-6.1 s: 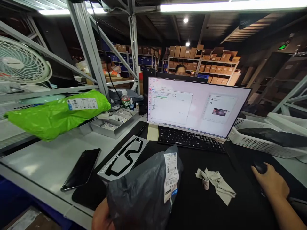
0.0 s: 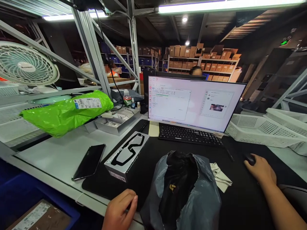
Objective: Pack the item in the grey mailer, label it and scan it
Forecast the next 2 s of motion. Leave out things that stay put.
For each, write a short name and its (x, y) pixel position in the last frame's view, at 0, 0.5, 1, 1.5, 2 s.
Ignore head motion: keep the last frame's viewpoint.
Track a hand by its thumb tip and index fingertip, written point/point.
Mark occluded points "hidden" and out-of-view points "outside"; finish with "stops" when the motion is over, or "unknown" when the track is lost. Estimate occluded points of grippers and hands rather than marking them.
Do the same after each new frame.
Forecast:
left hand: (136, 196)/(137, 204) (138, 195)/(138, 204) (141, 194)/(138, 203) outside/(139, 209) outside/(145, 200)

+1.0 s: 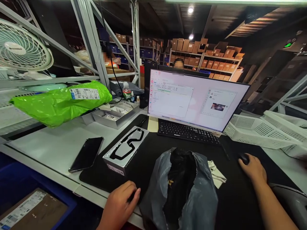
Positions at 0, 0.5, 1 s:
left hand: (139, 189)/(136, 197) (138, 229)/(137, 203) (143, 226)/(143, 195)

